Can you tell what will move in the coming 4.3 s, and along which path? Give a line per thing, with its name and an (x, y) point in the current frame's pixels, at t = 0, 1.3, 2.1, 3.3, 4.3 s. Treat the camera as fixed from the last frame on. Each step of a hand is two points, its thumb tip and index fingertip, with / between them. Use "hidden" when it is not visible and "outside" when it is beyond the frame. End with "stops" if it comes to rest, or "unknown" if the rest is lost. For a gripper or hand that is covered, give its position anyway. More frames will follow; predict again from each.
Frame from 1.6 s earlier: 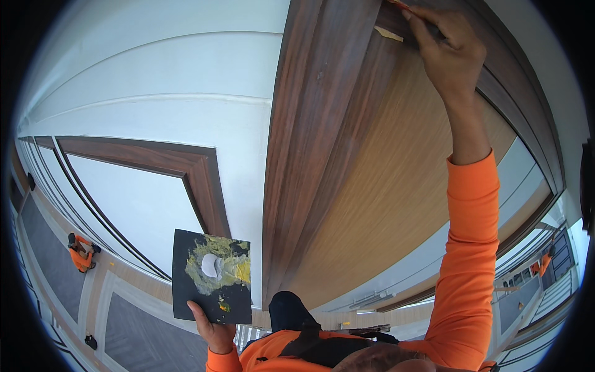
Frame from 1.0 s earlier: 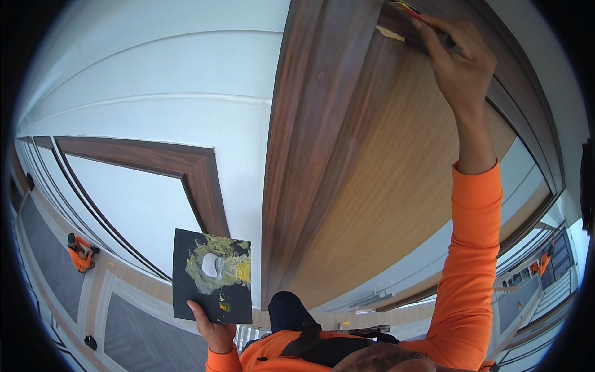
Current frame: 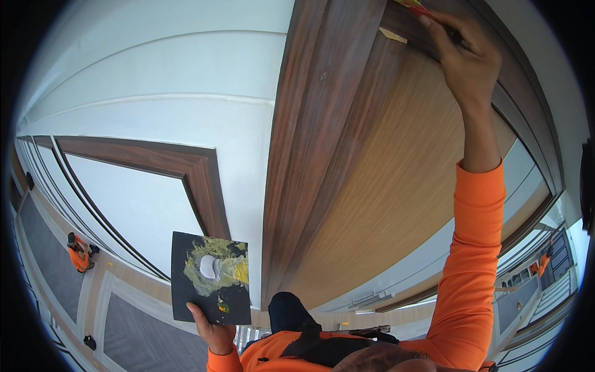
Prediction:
right hand: (428, 21)/(432, 13) (428, 23)/(435, 15) (432, 21)/(440, 14) outside (432, 3)/outside

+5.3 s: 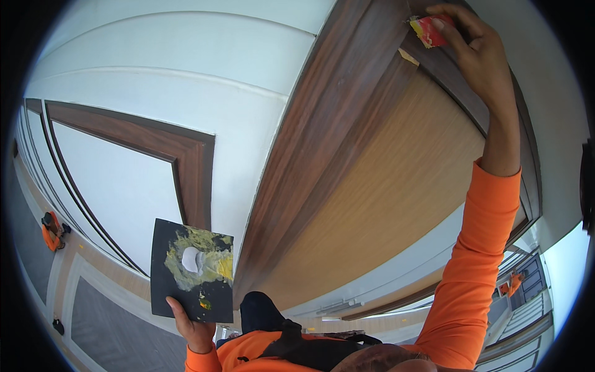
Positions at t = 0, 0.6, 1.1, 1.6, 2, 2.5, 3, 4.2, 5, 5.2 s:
small red putty scraper: (431, 30) (435, 28) (425, 29) (426, 30) (433, 29) (436, 29) (437, 32) (445, 38) (431, 33) (438, 39)
right hand: (442, 23)/(437, 14) (443, 20)/(437, 13) (440, 22)/(433, 13) (438, 23)/(433, 16) (446, 22)/(443, 15) (447, 22)/(445, 18) (448, 23)/(445, 18) (449, 30)/(448, 21) (435, 26)/(436, 18) (440, 30)/(441, 23)

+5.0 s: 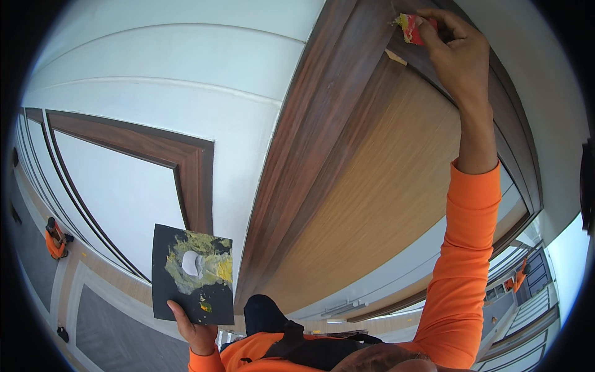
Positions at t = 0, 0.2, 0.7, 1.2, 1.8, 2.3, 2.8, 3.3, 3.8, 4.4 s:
small red putty scraper: (416, 29) (424, 34) (417, 33) (429, 41) (445, 59) (419, 38) (448, 75) (267, 250) (422, 74) (416, 57)
left hand: (167, 302)/(178, 275) (167, 303)/(178, 276) (167, 303)/(179, 276) (166, 302)/(179, 275) (164, 299)/(177, 273) (163, 300)/(176, 273) (162, 295)/(179, 268) (161, 291)/(184, 264) (158, 292)/(179, 268) (159, 295)/(179, 271)
right hand: (419, 22)/(421, 14) (425, 26)/(427, 19) (420, 24)/(421, 15) (431, 32)/(433, 25) (452, 55)/(451, 47) (428, 34)/(427, 30) (458, 82)/(460, 65) (273, 254)/(261, 231) (422, 84)/(429, 80) (416, 59)/(419, 59)

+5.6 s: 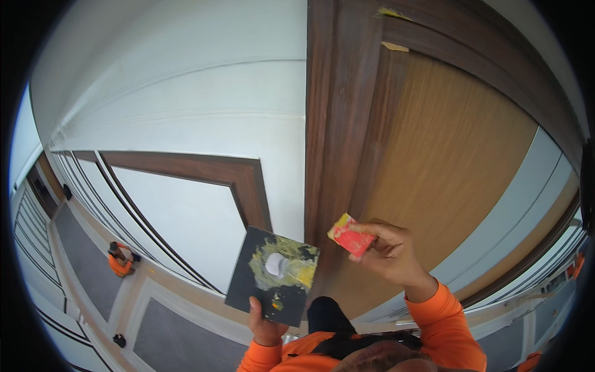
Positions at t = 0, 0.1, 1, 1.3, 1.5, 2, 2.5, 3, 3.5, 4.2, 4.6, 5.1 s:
small red putty scraper: (351, 236) (352, 238) (357, 250) (334, 263) (325, 268) (317, 279) (396, 183) (418, 68) (418, 61) (419, 61) (424, 61) (426, 62)
left hand: (245, 296)/(277, 277) (243, 294)/(277, 275) (243, 294)/(284, 278) (244, 299)/(282, 278) (244, 296)/(284, 280) (253, 298)/(280, 287) (240, 293)/(273, 275) (241, 295)/(263, 273) stops
right hand: (354, 253)/(351, 228) (355, 254)/(351, 232) (359, 252)/(356, 245) (341, 266)/(334, 259) (330, 270)/(323, 265) (327, 280)/(317, 276) (398, 192)/(393, 185) (423, 80)/(419, 69) (420, 66)/(420, 62) (423, 68)/(421, 63) (428, 69)/(425, 61) (432, 74)/(427, 62)

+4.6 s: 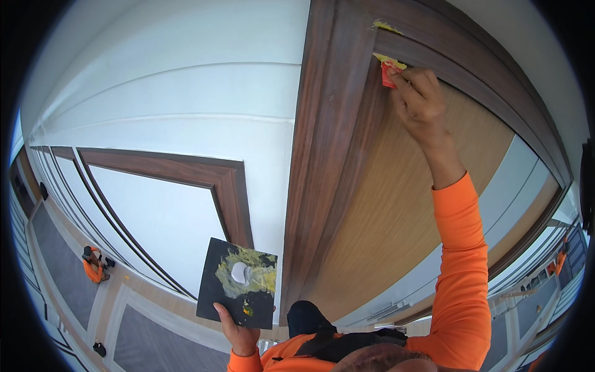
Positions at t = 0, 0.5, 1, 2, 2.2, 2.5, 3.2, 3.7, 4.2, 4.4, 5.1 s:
small red putty scraper: (391, 74) (394, 75) (396, 75) (386, 70) (386, 69) (389, 71) (386, 67) (384, 76) (392, 77) (390, 79) (373, 170)
right hand: (395, 82)/(392, 74) (399, 86)/(394, 75) (400, 87)/(396, 76) (390, 79)/(387, 72) (389, 78)/(387, 72) (395, 80)/(392, 75) (394, 77)/(390, 71) (393, 83)/(386, 76) (398, 86)/(393, 78) (396, 87)/(391, 80) (373, 178)/(371, 167)

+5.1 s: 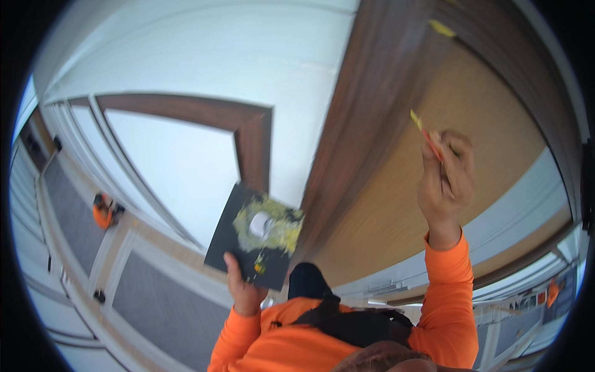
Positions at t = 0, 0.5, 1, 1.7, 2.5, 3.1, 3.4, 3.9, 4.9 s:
dark putty mixing board: (255, 236) (257, 237) (257, 237) (256, 236) (258, 237) (259, 242) (257, 244) (259, 243) (253, 220)
small red putty scraper: (428, 138) (316, 232) (309, 227) (306, 237) (305, 243) (303, 247) (304, 245) (320, 238) (336, 239)
left hand: (222, 253)/(256, 232) (236, 259)/(261, 244) (234, 262)/(257, 250) (232, 257)/(261, 245) (237, 259)/(261, 248) (236, 258)/(262, 240) (237, 259)/(262, 241) (235, 260)/(262, 240) (222, 230)/(241, 216)
right hand: (425, 146)/(428, 133) (323, 233)/(319, 226) (313, 230)/(308, 224) (310, 237)/(303, 233) (313, 244)/(305, 239) (312, 247)/(306, 242) (313, 247)/(306, 241) (326, 243)/(321, 235) (331, 247)/(338, 241)

